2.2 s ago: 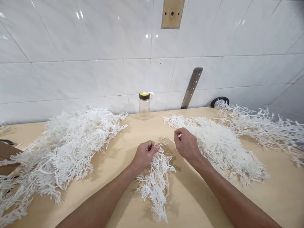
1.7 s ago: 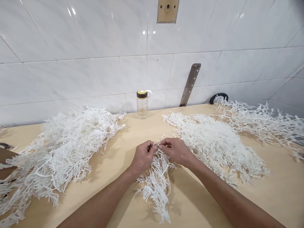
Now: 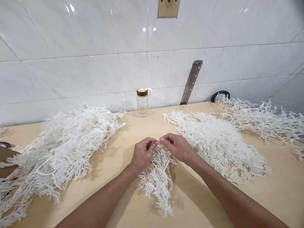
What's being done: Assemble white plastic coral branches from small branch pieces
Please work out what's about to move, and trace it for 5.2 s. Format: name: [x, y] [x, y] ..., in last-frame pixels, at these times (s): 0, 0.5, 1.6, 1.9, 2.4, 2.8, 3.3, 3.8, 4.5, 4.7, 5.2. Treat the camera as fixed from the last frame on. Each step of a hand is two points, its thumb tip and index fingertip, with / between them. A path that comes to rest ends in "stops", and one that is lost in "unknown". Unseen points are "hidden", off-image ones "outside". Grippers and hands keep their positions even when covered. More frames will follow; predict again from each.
left hand: [156, 144]/[157, 143] [159, 143]/[158, 146] [157, 142]/[151, 149] [155, 142]/[150, 147] [154, 140]/[153, 146] [155, 143]/[155, 148] [157, 144]/[154, 150] [158, 144]/[153, 151] [156, 142]/[153, 150] [156, 142]/[154, 149] [157, 142]/[157, 148]
right hand: [162, 140]/[161, 143] [161, 143]/[161, 146] [159, 142]/[157, 145] [159, 141]/[158, 145] [163, 137]/[164, 143] [159, 144]/[158, 145] [161, 144]/[160, 147] [162, 144]/[159, 147] [171, 134]/[170, 133] [162, 139]/[162, 143] [160, 144]/[159, 146]

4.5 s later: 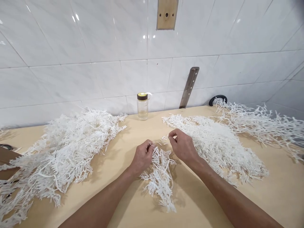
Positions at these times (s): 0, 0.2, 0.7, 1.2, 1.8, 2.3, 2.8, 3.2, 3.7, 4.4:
white plastic coral branch: [160, 176] [160, 177] [160, 177] [160, 176] [160, 177] [160, 178] [154, 172] [156, 174] stops
right hand: [171, 136]/[170, 136] [162, 142]/[162, 146] [160, 147]/[159, 149] [160, 147]/[161, 151] [161, 148]/[162, 152] [161, 149]/[162, 152] [161, 146]/[162, 149] [165, 139]/[165, 142] [162, 146]/[161, 149] [170, 136]/[171, 138]

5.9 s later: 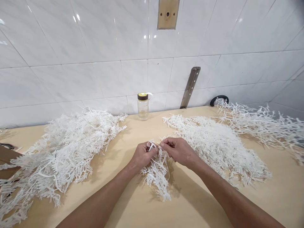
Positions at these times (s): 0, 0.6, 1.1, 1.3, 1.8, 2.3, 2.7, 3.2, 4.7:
left hand: [162, 148]/[158, 152] [162, 148]/[158, 151] [164, 150]/[156, 156] [162, 148]/[158, 154] [159, 146]/[157, 151] [160, 147]/[156, 153] [157, 144]/[155, 151] [157, 145]/[157, 150] [154, 145]/[153, 149]
right hand: [162, 145]/[161, 150] [162, 145]/[163, 150] [166, 142]/[164, 147] [170, 137]/[170, 137] [162, 146]/[160, 149] [168, 140]/[166, 144] [172, 134]/[172, 137] [163, 141]/[160, 143] [161, 146]/[159, 149]

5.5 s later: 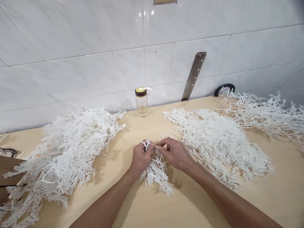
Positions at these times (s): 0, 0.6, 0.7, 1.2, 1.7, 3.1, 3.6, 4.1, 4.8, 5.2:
right hand: [159, 145]/[158, 148] [161, 146]/[158, 149] [161, 147]/[158, 149] [162, 147]/[160, 149] [169, 135]/[169, 137] [174, 132]/[176, 132] [159, 148]/[158, 151] [159, 149]/[159, 151] [177, 131]/[179, 132] [168, 138]/[166, 138]

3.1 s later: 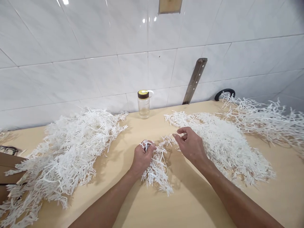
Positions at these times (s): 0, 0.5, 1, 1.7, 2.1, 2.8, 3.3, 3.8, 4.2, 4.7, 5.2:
white plastic coral branch: [156, 168] [157, 169] [158, 170] [157, 166] [159, 167] [161, 168] [158, 167] [160, 168] [153, 172] stops
left hand: [154, 144]/[154, 150] [157, 144]/[154, 152] [156, 145]/[154, 152] [155, 143]/[154, 147] [159, 148]/[156, 144] [158, 144]/[157, 153] [156, 143]/[154, 146] [156, 143]/[153, 151] [160, 145]/[153, 151] stops
right hand: [176, 134]/[178, 134] [160, 150]/[159, 153] [161, 151]/[161, 153] [179, 133]/[181, 135] [169, 140]/[168, 140] [164, 144]/[163, 146] [161, 147]/[160, 145] [163, 143]/[163, 147] [162, 145]/[160, 147] [162, 147]/[160, 147] [163, 145]/[162, 148]

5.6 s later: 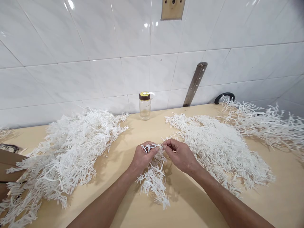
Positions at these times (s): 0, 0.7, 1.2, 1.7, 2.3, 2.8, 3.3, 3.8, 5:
white plastic coral branch: [154, 175] [155, 174] [155, 175] [156, 175] [158, 177] [158, 179] [157, 177] [157, 176] [161, 177]
left hand: [161, 148]/[158, 149] [159, 147]/[157, 150] [158, 146]/[155, 149] [160, 149]/[157, 151] [160, 149]/[155, 154] [158, 149]/[154, 155] [159, 148]/[155, 155] [159, 146]/[154, 152] [163, 146]/[157, 152]

